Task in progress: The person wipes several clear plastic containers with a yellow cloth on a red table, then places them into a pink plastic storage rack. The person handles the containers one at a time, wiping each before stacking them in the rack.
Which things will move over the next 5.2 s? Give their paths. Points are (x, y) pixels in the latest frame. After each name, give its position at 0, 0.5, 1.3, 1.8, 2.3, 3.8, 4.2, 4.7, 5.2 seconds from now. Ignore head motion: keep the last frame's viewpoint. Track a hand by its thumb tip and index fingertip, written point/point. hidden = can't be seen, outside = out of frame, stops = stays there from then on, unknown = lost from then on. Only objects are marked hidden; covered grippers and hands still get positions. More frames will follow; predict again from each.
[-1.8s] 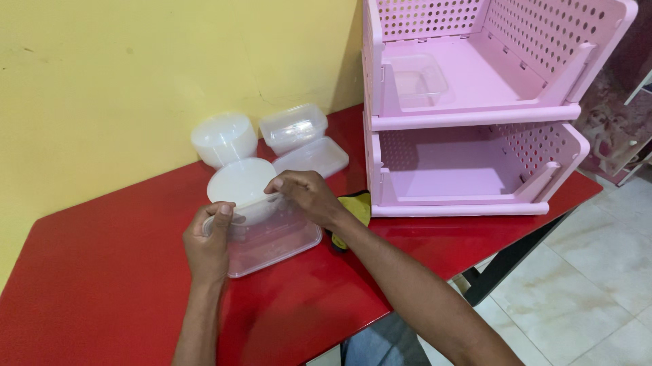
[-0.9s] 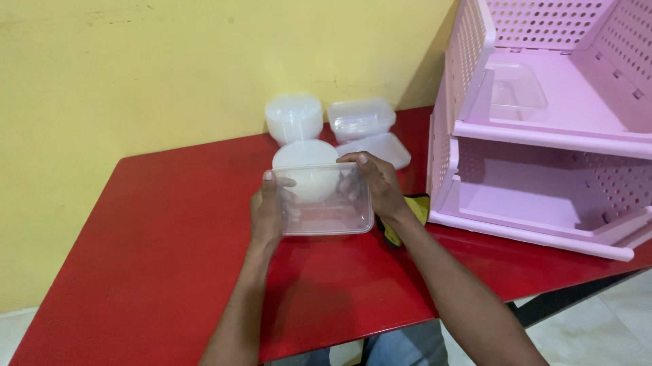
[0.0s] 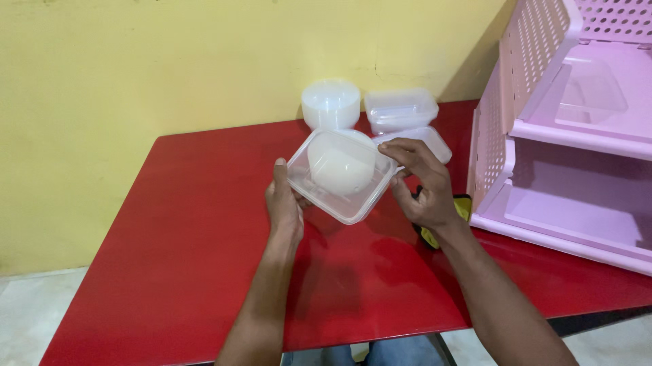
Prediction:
clear lidded rectangular plastic container: (341, 176) (356, 173) outside (635, 66) (601, 89) stops
clear open rectangular plastic container: (400, 109) (400, 109) (400, 109) (400, 109) (400, 109) (395, 107) (395, 98) (387, 101) (358, 185)
left hand: (277, 162)/(305, 168) (293, 162)/(322, 158) (397, 208)/(391, 169) (404, 214)/(400, 177) (403, 211)/(400, 175) (359, 184)/(352, 156) (359, 184)/(351, 156) (379, 186)/(349, 137) (369, 213)/(324, 161)
right hand: (393, 177)/(383, 149) (403, 190)/(409, 181) outside outside outside (394, 118)/(391, 118) (395, 104)/(395, 105) (394, 112)/(397, 102) (416, 193)/(401, 179)

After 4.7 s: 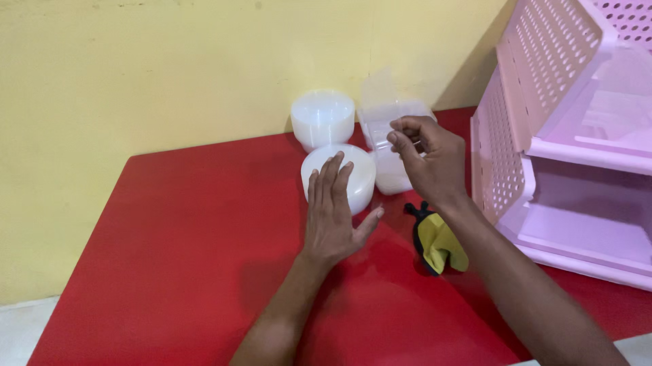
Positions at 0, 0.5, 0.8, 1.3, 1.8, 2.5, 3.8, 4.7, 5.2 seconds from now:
clear open rectangular plastic container: (383, 122) (359, 218) (333, 218) (355, 229) (340, 234) (350, 235) (353, 247) (356, 258) (358, 257)
yellow cloth with black trim: (439, 242) (439, 242) (426, 244) (393, 199) (343, 230) (352, 225) (353, 221) (359, 213) (363, 209)
left hand: (379, 213)/(346, 163) (372, 247)/(320, 190) (307, 230)/(319, 195) (327, 241)/(348, 201) (297, 223)/(345, 209) (306, 216)/(354, 206) (312, 219)/(357, 213) (319, 227)/(354, 218) (315, 230)/(352, 212)
right hand: (393, 135)/(395, 125) (422, 225)/(405, 209) (439, 273)/(422, 252) (391, 205)/(408, 201) (345, 283)/(335, 277) (351, 273)/(338, 262) (361, 267)/(344, 256) (364, 259)/(351, 235) (369, 253)/(361, 233)

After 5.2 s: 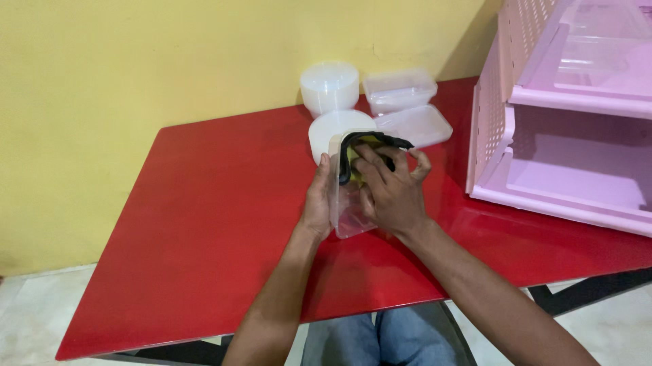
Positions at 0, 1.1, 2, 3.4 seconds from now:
clear open rectangular plastic container: (357, 185) (353, 183) (349, 176) (346, 171)
yellow cloth with black trim: (367, 155) (373, 155) (360, 173) (348, 184)
left hand: (319, 157)/(353, 150) (330, 160)/(351, 147) (312, 154)/(344, 144) (304, 147)/(343, 143)
right hand: (366, 181)/(358, 161) (371, 182)/(364, 153) (359, 203)/(352, 184) (353, 208)/(340, 195)

